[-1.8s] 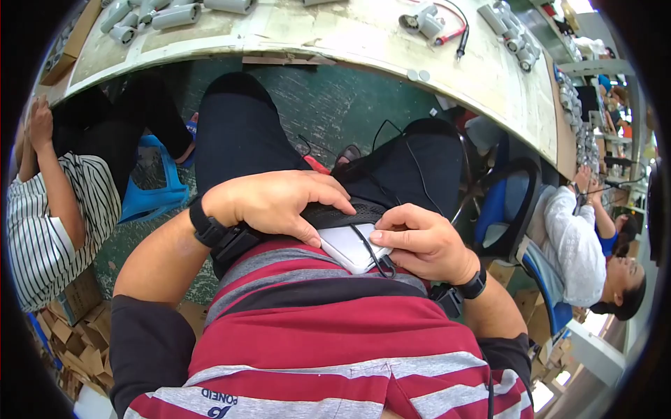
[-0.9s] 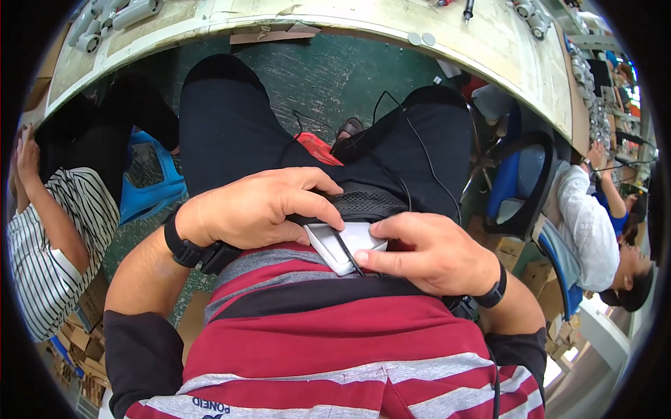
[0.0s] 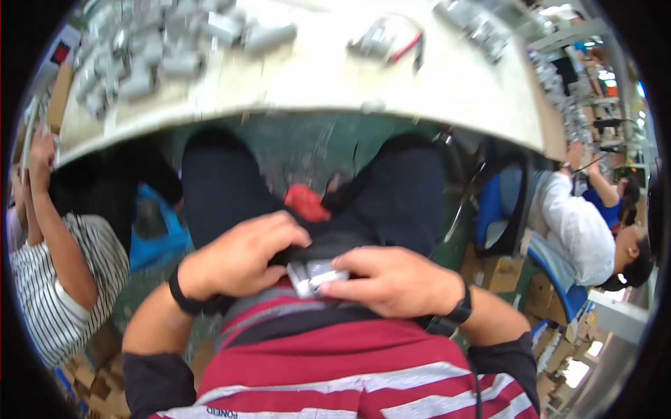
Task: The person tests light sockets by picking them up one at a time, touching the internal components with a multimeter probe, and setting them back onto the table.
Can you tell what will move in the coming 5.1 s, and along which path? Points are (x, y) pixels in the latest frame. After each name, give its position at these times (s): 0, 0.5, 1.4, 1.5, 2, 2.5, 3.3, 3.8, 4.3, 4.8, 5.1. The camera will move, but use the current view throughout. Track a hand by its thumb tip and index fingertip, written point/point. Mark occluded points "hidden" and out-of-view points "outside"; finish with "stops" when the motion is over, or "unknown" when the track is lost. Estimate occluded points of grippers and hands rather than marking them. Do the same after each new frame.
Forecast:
white power bank: (316, 278) (316, 237) stops
red and black test probes: (412, 48) (412, 48) (391, 66) (399, 56) (413, 48) (408, 72) (432, 41) (431, 42) (431, 40) stops
gray light socket: (374, 41) (374, 41) (374, 41) (374, 41) (374, 41) (374, 41) (369, 50) (358, 75) (370, 80) (330, 48) (326, 54)
left hand: (286, 271)/(299, 256) (277, 249)/(278, 241) (367, 93)/(360, 83) (374, 87)/(365, 76) (388, 85)/(389, 90) (378, 104)/(383, 104) (363, 64)/(380, 41) (351, 67)/(356, 52) (369, 106)/(382, 85) (337, 51)/(338, 34) (330, 56)/(331, 35)
right hand: (353, 295)/(328, 289) (407, 115)/(402, 101) (397, 54)/(399, 59) (394, 51)/(395, 60) (416, 48)/(413, 52) (386, 76)/(384, 80) (411, 42)/(411, 48) (409, 46)/(410, 50) (409, 46)/(410, 49) (408, 41)/(409, 47) (408, 39)/(411, 45)

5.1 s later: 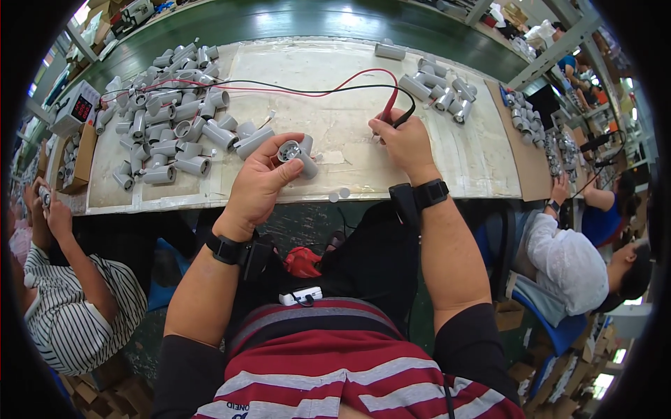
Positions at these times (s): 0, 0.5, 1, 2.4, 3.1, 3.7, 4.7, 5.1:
red and black test probes: (390, 117) (388, 121) (373, 131) (347, 136) (352, 138) (354, 138) (368, 135) (360, 141)
left hand: (300, 160)/(303, 137) (292, 161)/(295, 137) (291, 158)/(295, 135) (299, 157)/(301, 135) (304, 155)/(308, 133) (305, 156)/(307, 134) (126, 116)/(119, 103) (345, 58)/(352, 41)
right hand: (373, 122)/(378, 126) (372, 124)/(375, 127) (351, 129)/(349, 133) (324, 138)/(326, 141) (332, 136)/(333, 139) (332, 136)/(334, 139) (345, 130)/(344, 137) (338, 141)/(337, 145)

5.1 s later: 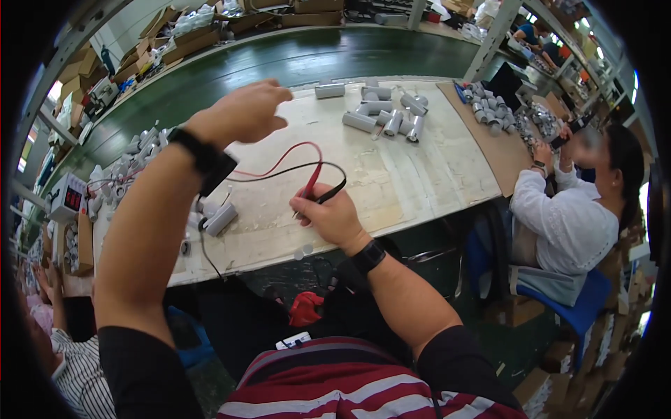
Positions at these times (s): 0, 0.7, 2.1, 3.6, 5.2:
gray light socket: (329, 90) (334, 92) (263, 230) (264, 224) (264, 221)
left hand: (279, 118)/(283, 97) (324, 99)/(333, 85) (269, 247)/(257, 211) (265, 236)/(257, 206) (264, 231)/(259, 205)

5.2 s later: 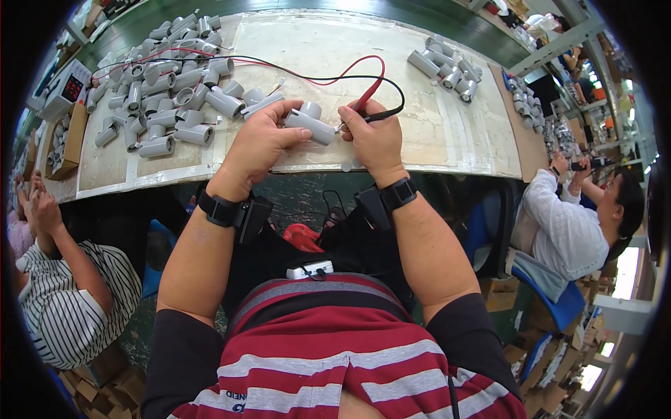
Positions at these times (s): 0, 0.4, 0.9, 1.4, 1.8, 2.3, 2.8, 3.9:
red and black test probes: hidden (365, 110) (383, 111) (366, 116) (348, 122) (322, 162) (323, 159) (442, 48)
gray light socket: (309, 124) (309, 122) (155, 115) (119, 139) hidden hidden hidden hidden
small bunch of gray light sockets: (447, 67) (447, 67) (447, 67) (447, 67) (447, 67) (447, 67) (447, 67) (440, 82)
left hand: (309, 132)/(306, 106) (309, 132)/(303, 105) (162, 128)/(145, 109) (119, 143)/(114, 138) (117, 83)/(111, 77) (271, 35)/(258, 27) (301, 37)/(300, 18) (440, 97)/(442, 76)

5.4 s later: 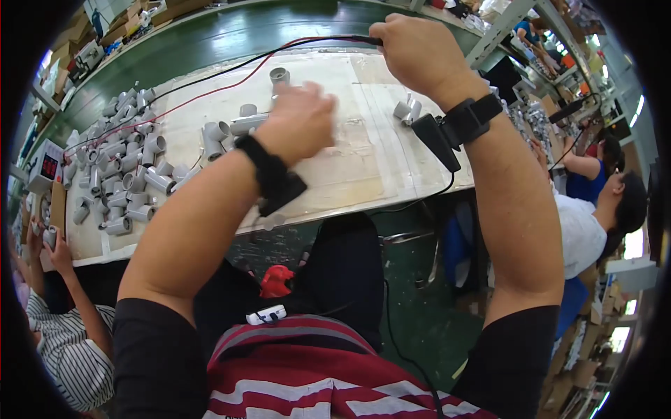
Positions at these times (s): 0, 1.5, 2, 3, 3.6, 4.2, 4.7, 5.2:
red and black test probes: (375, 41) (251, 173) (244, 181) (242, 181) (244, 180) (245, 180) (245, 179) (264, 171)
gray light socket: hidden (216, 245) (214, 240) (210, 233) (206, 225) (211, 218) (207, 206) (182, 203)
left hand: (332, 137)/(331, 111) (224, 262)/(218, 229) (218, 257)/(206, 219) (213, 254)/(203, 213) (223, 247)/(195, 197) (230, 235)/(207, 195) (223, 221)/(207, 186) (193, 215)/(171, 184)
right hand: (386, 40)/(380, 39) (229, 185)/(230, 181) (222, 193)/(223, 191) (221, 196)/(224, 191) (223, 195)/(226, 190) (225, 192)/(227, 189) (224, 190)/(227, 189) (238, 181)/(238, 178)

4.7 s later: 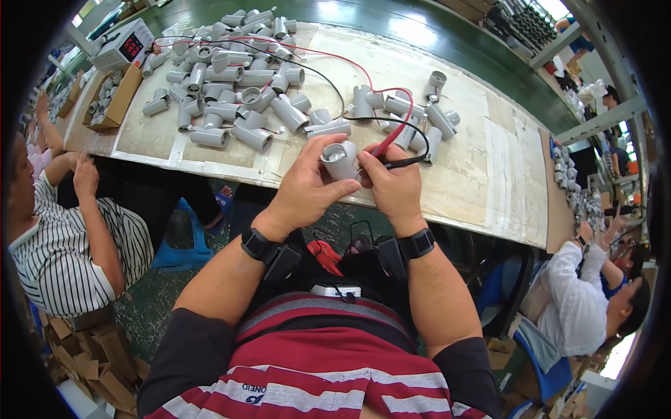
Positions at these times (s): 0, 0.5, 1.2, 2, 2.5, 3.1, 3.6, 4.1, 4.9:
red and black test probes: (388, 154) (410, 156) (410, 155) (421, 153) (409, 154) (388, 157) (387, 157) (397, 157) (414, 157)
gray light socket: (341, 161) (316, 145) hidden hidden hidden hidden hidden hidden hidden
gray light socket: (328, 128) (328, 128) (335, 131) (333, 128) (341, 187) (340, 189) (339, 182) (341, 182) (326, 177)
left hand: (354, 183)/(347, 141) (326, 163)/(310, 120) (324, 139)/(334, 110) (327, 148)/(342, 123) (334, 196)/(347, 167) (337, 202)/(342, 168) (336, 197)/(341, 154) (344, 199)/(347, 153) (316, 187)/(332, 159)
right hand: (362, 154)/(362, 154) (380, 152)/(378, 150) (389, 148)/(386, 146) (400, 140)/(397, 139) (393, 143)/(390, 142) (368, 153)/(368, 153) (366, 154)/(367, 154) unknown

